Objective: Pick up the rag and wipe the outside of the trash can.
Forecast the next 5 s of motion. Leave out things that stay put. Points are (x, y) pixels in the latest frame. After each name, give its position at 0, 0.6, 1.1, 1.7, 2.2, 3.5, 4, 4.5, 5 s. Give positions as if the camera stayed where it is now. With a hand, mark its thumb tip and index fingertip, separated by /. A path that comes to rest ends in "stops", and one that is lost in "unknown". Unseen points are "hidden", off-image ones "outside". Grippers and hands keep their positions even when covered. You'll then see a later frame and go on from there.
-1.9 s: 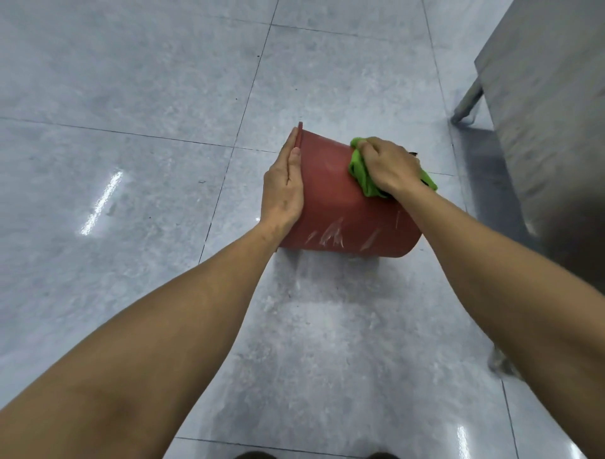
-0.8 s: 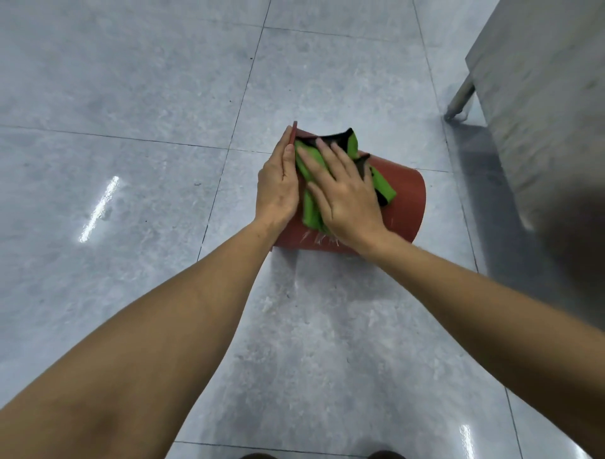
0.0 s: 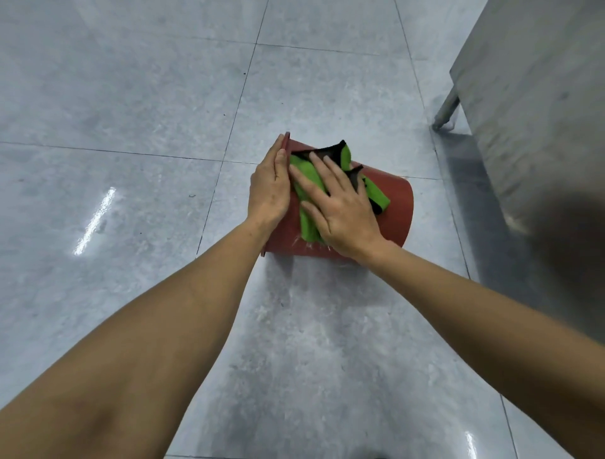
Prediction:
red plastic trash can: (338, 203) (338, 211) (333, 200) (330, 200) (332, 200) (327, 216) (318, 214) (319, 206) (322, 211)
green rag with black trim: (331, 187) (391, 190) (324, 183) (368, 178) (362, 209) (380, 209) (350, 182) (354, 201) (335, 181)
left hand: (281, 151)/(285, 137) (287, 167)/(285, 146) (274, 152)/(277, 136) (276, 155)/(281, 136) (274, 152)/(279, 135) (279, 148)/(282, 141) (262, 164)/(266, 146) (264, 147)/(274, 137) (265, 151)/(274, 140)
right hand: (305, 200)/(296, 169) (390, 169)/(381, 175) (300, 196)/(298, 163) (353, 152)/(345, 162) (342, 233)/(335, 200) (359, 205)/(358, 174) (333, 154)/(328, 164) (328, 213)/(324, 181) (311, 160)/(308, 156)

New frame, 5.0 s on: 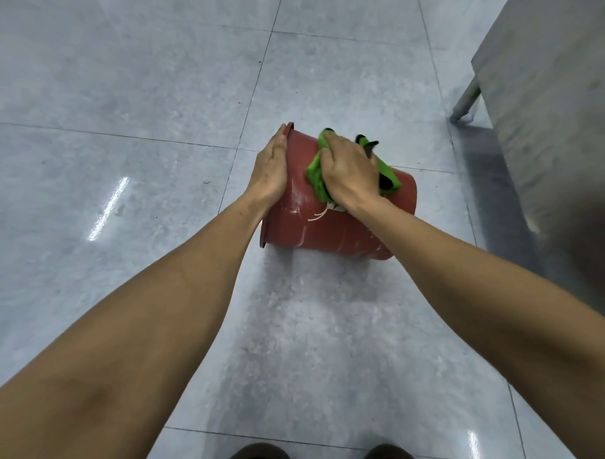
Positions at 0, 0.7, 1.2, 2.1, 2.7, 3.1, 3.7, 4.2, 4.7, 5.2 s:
red plastic trash can: (336, 199) (333, 201) (334, 196) (335, 202) (333, 190) (327, 191) (325, 189) (325, 187) (324, 188) (328, 185)
green rag with black trim: (350, 168) (388, 182) (351, 194) (336, 183) (381, 165) (320, 165) (366, 165) (339, 191) (380, 169) (322, 180)
left hand: (281, 136)/(290, 126) (282, 137)/(290, 126) (282, 137)/(291, 127) (282, 140)/(290, 130) (280, 156)/(288, 141) (268, 150)/(272, 131) (268, 147)/(273, 127) (268, 141)/(273, 125) stops
right hand: (327, 147)/(324, 143) (383, 162)/(373, 164) (327, 214)/(320, 180) (310, 198)/(300, 166) (367, 143)/(360, 145) (294, 172)/(285, 142) (346, 142)/(338, 140) (319, 221)/(309, 190) (368, 146)/(359, 147) (303, 209)/(293, 175)

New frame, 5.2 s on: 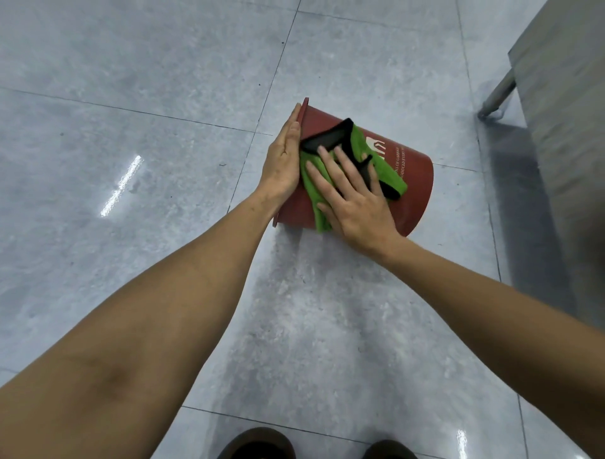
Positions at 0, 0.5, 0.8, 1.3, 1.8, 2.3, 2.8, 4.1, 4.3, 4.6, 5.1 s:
green rag with black trim: (346, 168) (407, 162) (370, 143) (391, 181) (413, 161) (351, 146) (426, 188) (374, 172) (370, 167) (377, 150) (401, 149)
left hand: (295, 122)/(303, 107) (296, 125)/(300, 108) (295, 122)/(303, 104) (303, 117)/(310, 107) (304, 142)/(307, 121) (307, 120)/(313, 104) stops
right hand: (323, 197)/(315, 161) (402, 149)/(395, 132) (349, 120)/(345, 116) (369, 200)/(363, 165) (417, 142)/(405, 151) (324, 150)/(326, 116) (414, 191)/(419, 160) (355, 180)/(348, 148) (375, 154)/(371, 142) (385, 134)/(384, 128) (421, 100)/(409, 93)

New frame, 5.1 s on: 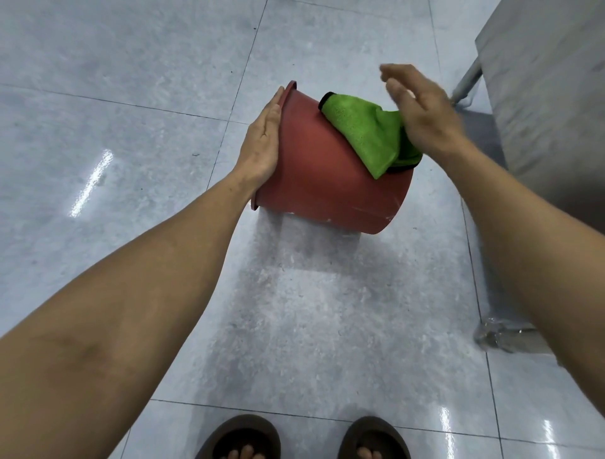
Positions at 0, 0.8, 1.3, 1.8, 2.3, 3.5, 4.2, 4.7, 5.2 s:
green rag with black trim: (372, 133) (390, 151) (323, 143) (363, 136) (361, 175) (372, 153) (314, 140) (387, 158) (359, 136)
left hand: (277, 106)/(286, 92) (285, 99)/(290, 87) (287, 98)/(292, 90) (286, 100)/(290, 90) (288, 99)/(291, 91) (267, 96)/(268, 88) (266, 92)/(270, 88) stops
right hand: (389, 83)/(378, 77) (384, 151)/(394, 131) (316, 156)/(312, 121) (369, 120)/(360, 137) (357, 194)/(352, 163) (370, 162)/(369, 132) (299, 155)/(300, 118) (380, 175)/(382, 141) (344, 146)/(351, 113)

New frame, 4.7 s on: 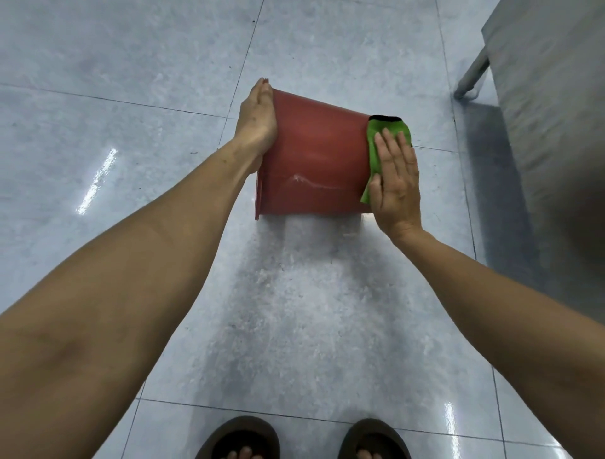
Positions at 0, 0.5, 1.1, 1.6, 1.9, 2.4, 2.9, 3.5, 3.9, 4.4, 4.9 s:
red plastic trash can: (327, 156) (327, 156) (333, 175) (334, 159) stops
green rag with black trim: (388, 155) (359, 132) (386, 161) (304, 129) (350, 168) (332, 120) (398, 161) (312, 145) (368, 188) (337, 118) (379, 178)
left hand: (266, 86)/(268, 84) (265, 86)/(264, 85) (277, 106)/(274, 90) (275, 101)/(279, 87) (273, 97)/(280, 83) (273, 100)/(277, 85) (275, 100)/(278, 86) (278, 91)/(283, 88) (277, 86)/(282, 84) stops
right hand: (380, 172)/(383, 137) (343, 143)/(350, 108) (391, 136)/(381, 147) (292, 151)/(289, 112) (347, 191)/(340, 156) (328, 117)/(318, 121) (391, 178)/(392, 144) (308, 170)/(294, 138) (385, 212)/(344, 197) (332, 127)/(325, 99) (381, 208)/(367, 173)

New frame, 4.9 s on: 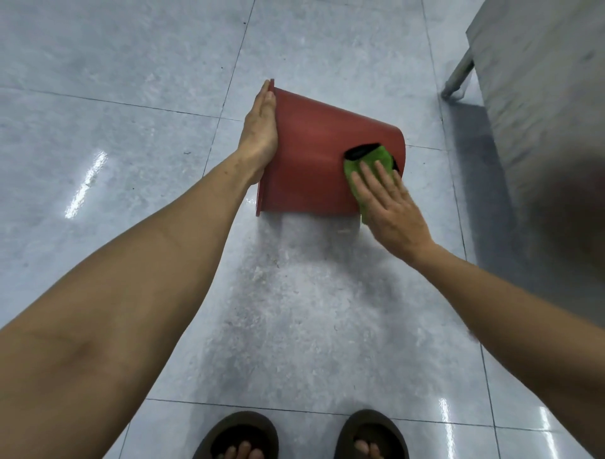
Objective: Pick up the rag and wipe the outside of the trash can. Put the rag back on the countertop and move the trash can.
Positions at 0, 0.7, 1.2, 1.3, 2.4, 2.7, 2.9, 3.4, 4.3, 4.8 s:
red plastic trash can: (327, 155) (329, 159) (326, 159) (326, 152) (303, 109) stops
green rag with black trim: (371, 174) (331, 126) (396, 161) (418, 168) (457, 106) outside hidden hidden hidden hidden
left hand: (270, 89)/(273, 81) (277, 102)/(269, 86) (290, 127)/(286, 112) (296, 119)/(293, 98) (431, 90)/(404, 78) outside outside unknown
right hand: (373, 203)/(359, 170) (318, 137)/(316, 111) (397, 169)/(387, 128) (415, 160)/(412, 133) (474, 90)/(449, 83) outside unknown

